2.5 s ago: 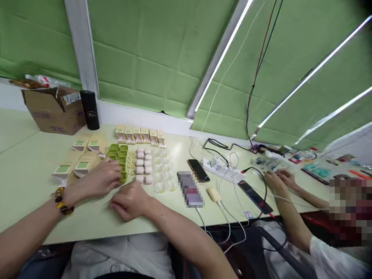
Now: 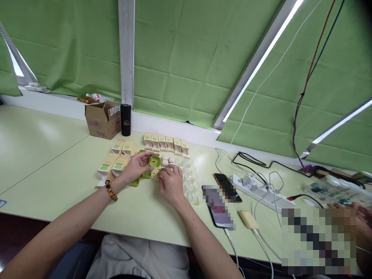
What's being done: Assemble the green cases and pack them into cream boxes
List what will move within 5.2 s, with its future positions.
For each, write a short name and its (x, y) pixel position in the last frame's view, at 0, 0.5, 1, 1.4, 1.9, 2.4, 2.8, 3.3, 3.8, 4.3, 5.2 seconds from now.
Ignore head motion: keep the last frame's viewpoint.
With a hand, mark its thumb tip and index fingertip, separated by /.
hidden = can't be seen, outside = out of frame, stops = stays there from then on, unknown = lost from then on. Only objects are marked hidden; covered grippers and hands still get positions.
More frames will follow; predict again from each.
green plastic case: (155, 162) (155, 163) (156, 164) (154, 162) (151, 158) (152, 159) (153, 161) (157, 166) (157, 168) (157, 170) (156, 165)
right hand: (160, 177)/(158, 177) (154, 186)/(155, 187) (158, 184)/(156, 187) (162, 177)/(155, 175) (158, 184)/(157, 182) (158, 187)/(156, 185) (166, 171)/(165, 166) (167, 165)/(168, 163) (163, 169)/(159, 169) (162, 169)/(158, 169) (164, 174)/(163, 166)

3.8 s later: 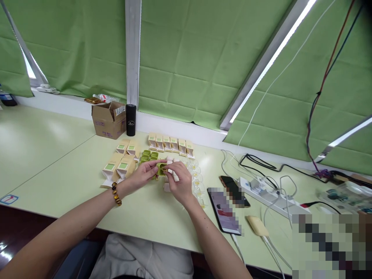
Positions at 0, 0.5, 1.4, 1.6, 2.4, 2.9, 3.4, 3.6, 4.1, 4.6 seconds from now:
right hand: (167, 170)/(163, 170) (166, 170)/(163, 170) (169, 175)/(168, 166) (164, 176)/(166, 163) (166, 175)/(166, 164) (167, 174)/(167, 163) (168, 174)/(168, 162) (168, 173)/(169, 161) (167, 176)/(168, 163) (165, 177)/(161, 169)

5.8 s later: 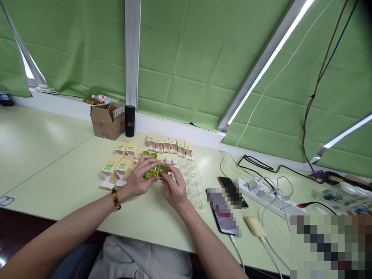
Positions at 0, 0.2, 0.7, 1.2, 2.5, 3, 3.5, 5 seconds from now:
green plastic case: (163, 170) (162, 171) (162, 172) (162, 171) (162, 169) (156, 163) stops
pale pink rounded insert: hidden hidden hidden hidden hidden (175, 190) (175, 189) (169, 165)
left hand: (160, 176)/(163, 164) (160, 177)/(163, 164) (160, 177)/(164, 164) (160, 176)/(161, 164) (164, 179)/(164, 163) (158, 170)/(156, 156) stops
right hand: (164, 178)/(159, 172) (164, 178)/(158, 172) (165, 178)/(159, 170) (163, 179)/(164, 168) (164, 174)/(167, 166) (176, 174)/(173, 171) (180, 193)/(176, 190) (167, 169)/(169, 160)

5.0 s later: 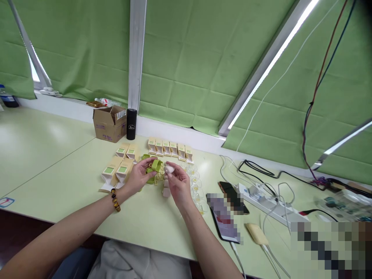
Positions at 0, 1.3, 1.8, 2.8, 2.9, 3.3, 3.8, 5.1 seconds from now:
pale pink rounded insert: (169, 169) (166, 171) (165, 171) (161, 169) (160, 170) (160, 173) stops
left hand: (159, 172)/(157, 159) (158, 177)/(160, 165) (159, 176)/(160, 166) (157, 170)/(160, 161) (157, 170)/(161, 166) stops
right hand: (167, 173)/(169, 164) (163, 172)/(163, 167) (165, 170)/(162, 166) (160, 178)/(165, 162) (161, 177)/(164, 163) (163, 177)/(159, 167) stops

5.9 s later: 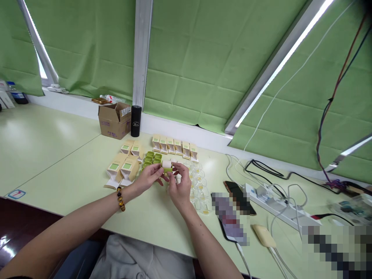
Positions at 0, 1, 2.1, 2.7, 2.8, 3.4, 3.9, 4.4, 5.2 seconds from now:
green plastic case: (167, 170) (165, 169) (159, 162) (153, 157) (153, 156) (152, 156) (155, 158) (159, 160) (160, 165)
pale pink rounded insert: (167, 164) hidden (164, 165) (158, 158) (158, 158) (156, 158) (158, 161) (162, 164) hidden
clear plastic cover: (203, 207) (203, 207) (203, 206) (172, 165) (170, 165) (169, 171) stops
left hand: (165, 169)/(170, 170) (161, 165)/(163, 167) (162, 167)/(160, 157) (156, 160)/(153, 152) (155, 159)/(153, 152) (154, 160)/(151, 150) (156, 163)/(154, 151) (161, 167)/(159, 155) (162, 168)/(160, 159)
right hand: (170, 172)/(173, 164) (164, 175)/(167, 163) (213, 208)/(209, 211) (179, 164)/(178, 164) (175, 164)/(175, 161) (167, 176)/(170, 164) (170, 170)/(177, 162) (172, 167)/(174, 165) (170, 169)/(173, 165)

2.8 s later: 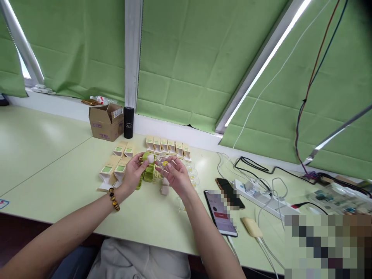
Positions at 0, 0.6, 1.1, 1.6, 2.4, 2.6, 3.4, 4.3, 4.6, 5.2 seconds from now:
green plastic case: (146, 157) (145, 157) (148, 158) (152, 161) (154, 165) (155, 165) (157, 167) (168, 165) (168, 166) (160, 165)
small cream loop handle: hidden hidden hidden hidden (149, 161) (150, 162) (152, 163) (168, 160) (168, 160) (158, 162)
pale pink rounded insert: (151, 159) (150, 159) (152, 161) (156, 165) hidden hidden hidden (167, 170) (167, 172) hidden
clear plastic cover: (163, 165) (162, 171) (162, 169) (161, 169) (160, 170) (160, 171) (160, 170) (167, 172) (167, 173) (162, 171)
left hand: (149, 160)/(146, 153) (147, 160)/(145, 151) (150, 164)/(147, 152) (154, 168)/(152, 156) (156, 168)/(153, 159) (156, 169)/(154, 160) (157, 168)/(155, 161) (156, 170)/(157, 162) (155, 169)/(157, 162) (158, 171)/(156, 158)
right hand: (168, 164)/(169, 161) (160, 176)/(163, 164) (164, 170)/(171, 162) (166, 167)/(167, 165) (163, 169)/(166, 165) (163, 168)/(166, 165) (163, 168)/(166, 165) (169, 167)/(166, 164) (168, 168)/(166, 165) (163, 170)/(170, 161)

